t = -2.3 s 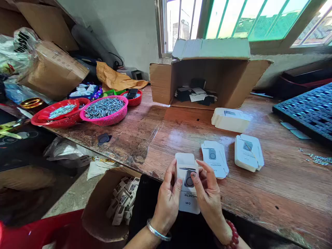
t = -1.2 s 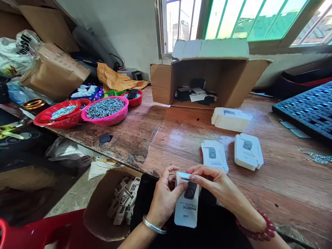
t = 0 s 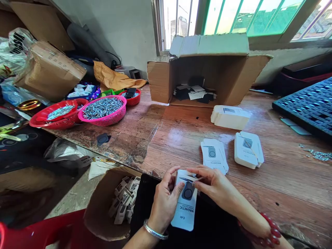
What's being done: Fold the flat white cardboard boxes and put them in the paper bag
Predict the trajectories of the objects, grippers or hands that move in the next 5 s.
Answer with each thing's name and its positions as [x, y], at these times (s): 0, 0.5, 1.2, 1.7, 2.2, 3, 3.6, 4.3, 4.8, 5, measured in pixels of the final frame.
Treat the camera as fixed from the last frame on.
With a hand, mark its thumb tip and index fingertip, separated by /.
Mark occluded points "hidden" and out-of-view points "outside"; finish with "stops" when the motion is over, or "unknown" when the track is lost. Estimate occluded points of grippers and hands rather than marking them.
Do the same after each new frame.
white printed cardboard box: [185, 199] [185, 193] [188, 197] [188, 198] [190, 200] [186, 205] [189, 210] [190, 216] [185, 203] [185, 204]
left hand: [184, 181]/[180, 168] [184, 181]/[179, 166] [185, 182]/[180, 170] [189, 188]/[183, 170] [191, 195]/[187, 172] [188, 186]/[182, 174] [191, 193]/[189, 182] [194, 198]/[191, 179] [186, 182]/[180, 176] [186, 184]/[179, 182]
right hand: [191, 181]/[183, 174] [191, 175]/[191, 169] [194, 172]/[197, 172] [193, 176]/[199, 177] [197, 178]/[198, 178] [192, 186]/[194, 184] [192, 189]/[188, 186] [193, 186]/[195, 192] [192, 184]/[190, 177] [191, 185]/[191, 183]

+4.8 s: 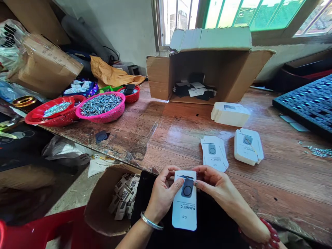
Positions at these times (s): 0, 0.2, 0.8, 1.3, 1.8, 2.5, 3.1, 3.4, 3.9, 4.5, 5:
white printed cardboard box: [185, 199] [185, 200] [183, 194] [168, 204] hidden hidden hidden hidden hidden hidden hidden
white printed cardboard box: [214, 153] [214, 153] [214, 153] [214, 153] [214, 154] [185, 196] [177, 210] [175, 222] [174, 203] [177, 208] [178, 217]
left hand: [186, 178]/[180, 173] [187, 180]/[179, 178] [184, 185]/[176, 169] [168, 188]/[166, 179] [139, 180]/[138, 176] [189, 192]/[193, 183] [181, 207]/[186, 212] [178, 223]/[191, 211] [174, 192]/[178, 194] [176, 198]/[170, 181] [178, 202]/[175, 190]
right hand: [192, 180]/[190, 173] [191, 182]/[191, 180] [190, 180]/[188, 169] [184, 187]/[181, 178] [213, 168]/[210, 165] [187, 186]/[185, 174] [181, 200]/[183, 204] [183, 210]/[186, 216] [182, 189]/[180, 178] [184, 189]/[182, 183] [183, 185]/[180, 177]

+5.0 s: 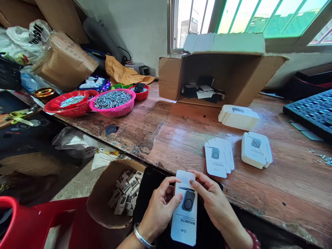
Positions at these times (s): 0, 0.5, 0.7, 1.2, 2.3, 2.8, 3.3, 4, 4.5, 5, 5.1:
white printed cardboard box: [185, 207] [185, 212] [186, 213] [182, 211] [126, 190] hidden hidden hidden hidden hidden hidden
white printed cardboard box: [216, 158] [216, 158] [216, 158] [216, 158] [217, 158] [193, 169] [181, 199] [181, 189] [188, 191] [190, 209] [190, 211]
left hand: [184, 195]/[181, 185] [183, 196]/[175, 179] [186, 200]/[178, 181] [183, 197]/[180, 182] [129, 177]/[125, 172] [175, 164]/[191, 171] [182, 193]/[193, 191] [182, 184]/[183, 189] [182, 185]/[174, 166] [187, 190]/[182, 184] [187, 191]/[183, 185]
right hand: [190, 179]/[186, 172] [188, 186]/[183, 186] [190, 184]/[185, 188] [191, 192]/[181, 189] [217, 173]/[210, 165] [209, 191]/[198, 179] [186, 189]/[185, 176] [187, 181]/[184, 183] [194, 179]/[194, 169] [190, 178]/[193, 190] [190, 178]/[195, 193]

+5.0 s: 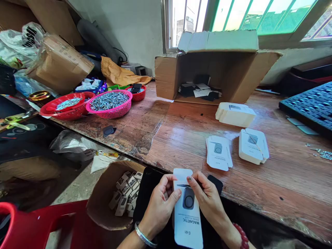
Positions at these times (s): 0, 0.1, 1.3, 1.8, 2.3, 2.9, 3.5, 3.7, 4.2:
white printed cardboard box: [187, 207] [187, 209] [187, 210] [182, 209] [178, 208] [127, 186] hidden hidden hidden
white printed cardboard box: [218, 153] [218, 153] [218, 153] [218, 153] [218, 153] [218, 152] [181, 181] [180, 188] [184, 204]
left hand: [185, 188]/[180, 183] [185, 189]/[181, 184] [186, 197]/[178, 180] [182, 188]/[178, 181] [178, 185]/[176, 180] [125, 175]/[119, 168] [169, 161]/[194, 174] [171, 166]/[193, 177] [187, 194]/[197, 201]
right hand: [188, 176]/[191, 189] [188, 176]/[193, 191] [188, 183]/[186, 187] [187, 189]/[182, 177] [185, 183]/[183, 185] [215, 166]/[213, 156] [188, 209]/[180, 199] [188, 186]/[187, 172] [184, 185]/[196, 200]

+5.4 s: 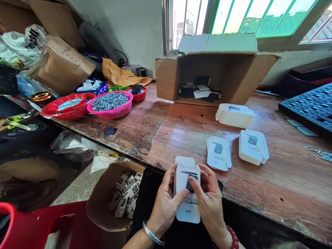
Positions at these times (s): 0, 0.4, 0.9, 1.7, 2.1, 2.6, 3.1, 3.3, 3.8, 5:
white printed cardboard box: [188, 190] [188, 192] [189, 199] [188, 204] [184, 200] [183, 204] [178, 208] [175, 206] hidden hidden
white printed cardboard box: [218, 153] [218, 153] [218, 153] [218, 153] [218, 153] [218, 153] [218, 153] [218, 153] [217, 152] [177, 203]
left hand: [190, 189]/[177, 164] [191, 191]/[179, 170] [193, 200]/[183, 179] [191, 203]/[185, 180] [187, 195]/[176, 172] [188, 193]/[178, 180] [182, 185]/[178, 180] [179, 186]/[174, 181] [133, 172]/[130, 170] [179, 199]/[193, 198]
right hand: [192, 176]/[198, 167] [191, 175]/[189, 169] [194, 173]/[193, 166] [192, 179]/[189, 181] [191, 184]/[183, 180] [190, 186]/[189, 183] [185, 184]/[183, 187] [183, 184]/[179, 187] [217, 165]/[213, 162] [185, 203]/[190, 201]

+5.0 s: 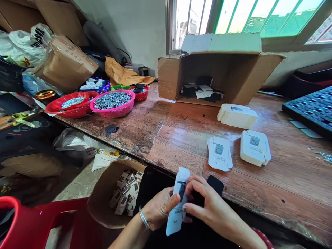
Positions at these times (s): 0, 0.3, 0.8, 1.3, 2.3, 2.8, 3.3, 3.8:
white printed cardboard box: [178, 201] [179, 203] [178, 212] [178, 198] [188, 246] [190, 246] [192, 224] [196, 227]
left hand: [180, 197]/[194, 197] [179, 193]/[197, 202] [185, 212]/[197, 211] [182, 189]/[183, 196] [185, 242]/[175, 212] [186, 228]/[179, 224] [189, 213]/[180, 193] [193, 217]/[187, 198]
right hand: [186, 202]/[191, 200] [188, 196]/[188, 187] [188, 203]/[192, 208] [188, 188]/[187, 183] [191, 214]/[187, 219] [197, 213]/[194, 231] [196, 202]/[190, 201] [196, 208]/[191, 208]

